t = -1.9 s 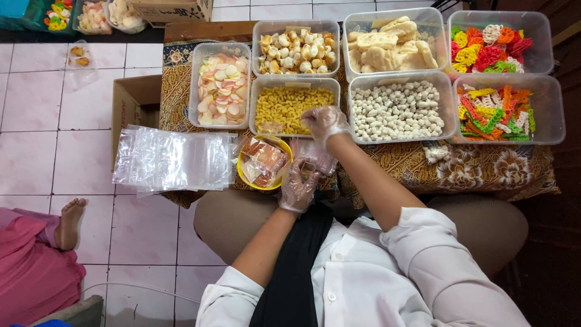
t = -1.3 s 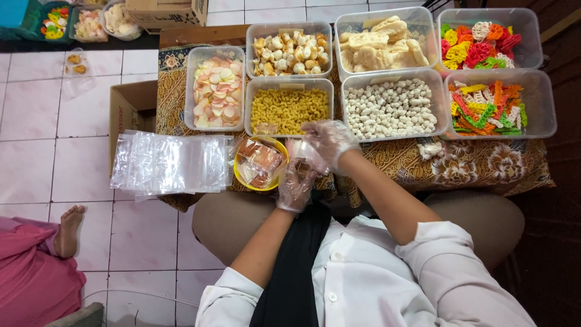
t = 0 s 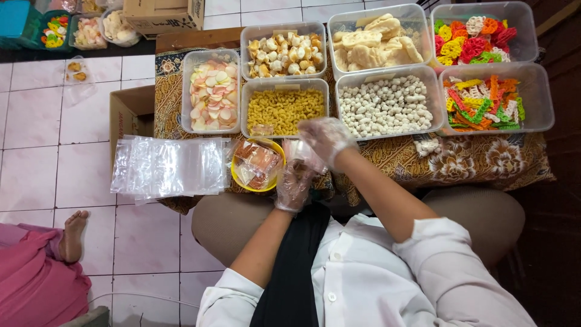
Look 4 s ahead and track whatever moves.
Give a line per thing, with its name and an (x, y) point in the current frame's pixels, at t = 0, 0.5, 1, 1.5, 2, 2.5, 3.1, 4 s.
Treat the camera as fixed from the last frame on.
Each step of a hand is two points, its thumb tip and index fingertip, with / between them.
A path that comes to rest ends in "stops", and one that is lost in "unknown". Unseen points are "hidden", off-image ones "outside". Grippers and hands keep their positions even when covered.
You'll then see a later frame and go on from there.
right hand: (302, 143)/(299, 136) (296, 134)/(296, 132) (291, 142)/(291, 139) (290, 140)/(287, 137) (297, 156)/(293, 155) (304, 150)/(305, 146) (302, 155)/(297, 155) (298, 144)/(296, 138)

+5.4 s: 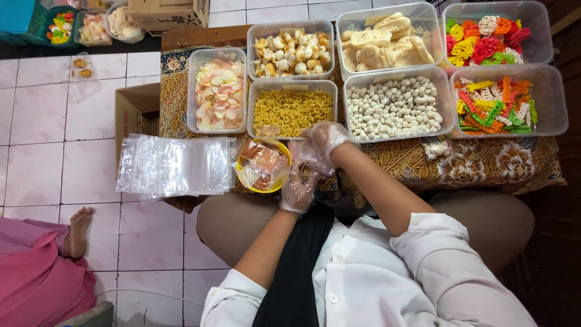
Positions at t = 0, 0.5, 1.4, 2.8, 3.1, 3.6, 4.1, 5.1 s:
right hand: (308, 147)/(311, 141) (307, 132)/(301, 128) (314, 148)/(313, 145) (304, 143)/(300, 141) (312, 147)/(313, 146) (303, 135)/(303, 132) (304, 149)/(306, 141) (302, 150)/(298, 150)

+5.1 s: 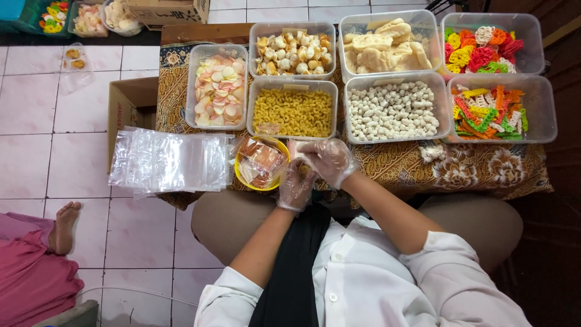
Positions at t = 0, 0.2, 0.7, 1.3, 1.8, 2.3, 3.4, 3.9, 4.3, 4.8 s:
right hand: (303, 149)/(299, 148) (309, 161)/(305, 152) (310, 149)/(308, 139) (310, 141)/(303, 136) (312, 141)/(306, 131) (304, 144)/(302, 137) (308, 149)/(303, 136) (303, 139)/(300, 134) (301, 166)/(303, 158) (308, 154)/(306, 143)

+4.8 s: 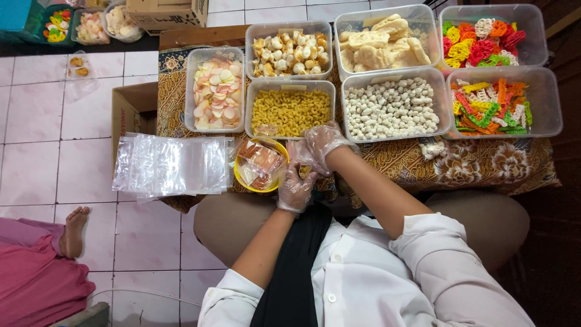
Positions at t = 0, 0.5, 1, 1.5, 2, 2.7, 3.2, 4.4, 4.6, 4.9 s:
right hand: (308, 155)/(305, 143) (300, 145)/(298, 141) (313, 143)/(304, 134) (304, 154)/(306, 144) (304, 152)/(304, 143) (304, 136)/(298, 132) (316, 157)/(301, 141) (306, 147)/(306, 141) (307, 142)/(301, 137) (301, 137)/(302, 129)

